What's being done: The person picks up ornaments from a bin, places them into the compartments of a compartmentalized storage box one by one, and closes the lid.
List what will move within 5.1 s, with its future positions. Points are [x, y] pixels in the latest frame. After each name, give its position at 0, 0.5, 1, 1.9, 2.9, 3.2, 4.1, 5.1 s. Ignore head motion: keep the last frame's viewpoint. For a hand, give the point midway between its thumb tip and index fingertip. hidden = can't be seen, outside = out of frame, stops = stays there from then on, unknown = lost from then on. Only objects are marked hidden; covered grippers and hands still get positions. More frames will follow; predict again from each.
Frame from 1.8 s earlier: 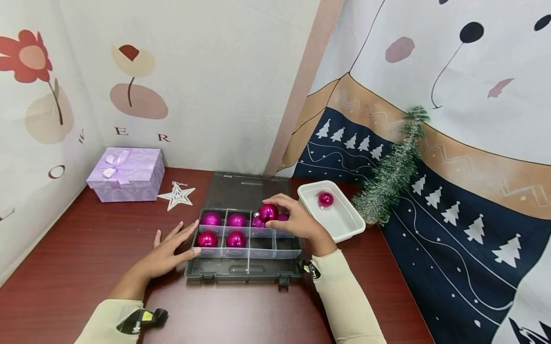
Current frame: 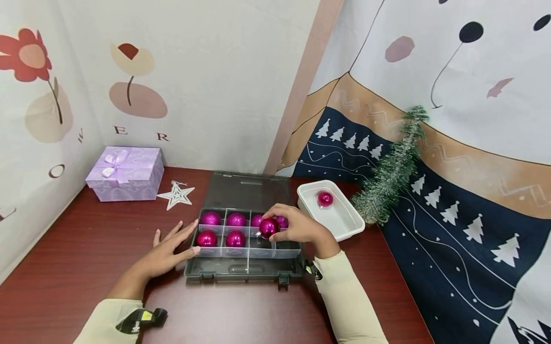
shiny magenta ball ornament: [268, 227] [266, 231] [264, 235] [260, 240] stops
right hand: [257, 230] [255, 234] [254, 237] [255, 236] [274, 224] [283, 219] [308, 202] [317, 199]

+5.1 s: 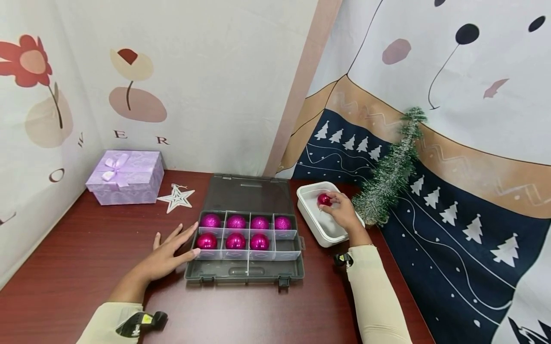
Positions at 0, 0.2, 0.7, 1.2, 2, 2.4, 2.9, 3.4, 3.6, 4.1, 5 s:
shiny magenta ball ornament: [324, 200] [324, 200] [325, 200] [322, 200] [320, 208] [319, 209] [322, 207] [326, 206] [328, 207] [331, 207] [319, 211]

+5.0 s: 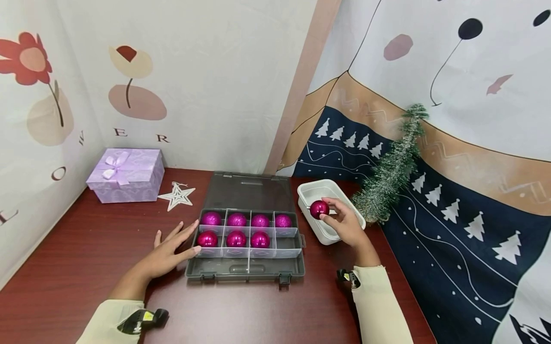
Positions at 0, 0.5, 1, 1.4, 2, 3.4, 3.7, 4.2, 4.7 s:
shiny magenta ball ornament: [319, 209] [302, 218] [292, 225] [290, 230] [288, 236] [285, 240] stops
right hand: [314, 208] [297, 217] [286, 225] [284, 229] [282, 235] [283, 236] [283, 235] [283, 233] [281, 222]

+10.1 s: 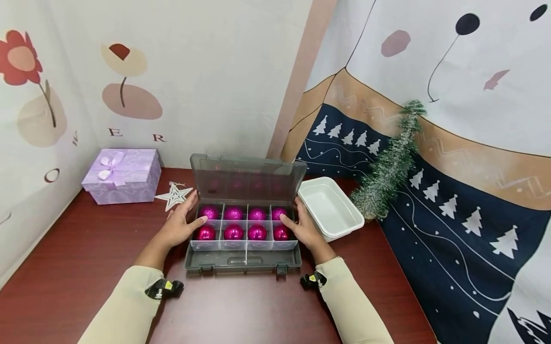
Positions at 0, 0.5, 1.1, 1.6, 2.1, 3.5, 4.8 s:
left hand: [194, 204] [192, 212] [192, 205] [189, 207] [187, 216] [192, 233] [208, 224]
right hand: [279, 205] [282, 207] [284, 205] [287, 207] [290, 222] [282, 236] [284, 233]

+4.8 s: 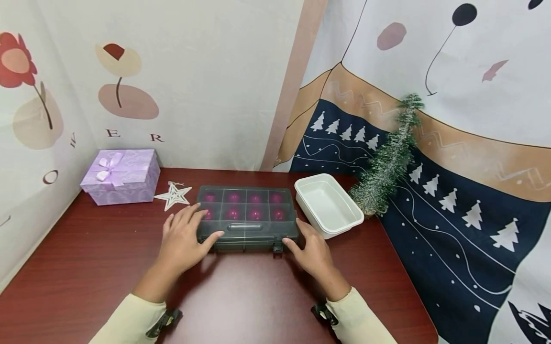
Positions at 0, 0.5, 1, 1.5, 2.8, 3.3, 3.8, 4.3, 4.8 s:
left hand: [206, 223] [253, 230] [268, 239] stops
right hand: [283, 230] [279, 235] [278, 239] [276, 242] [275, 239] [274, 235] [272, 235] [272, 236] [266, 234]

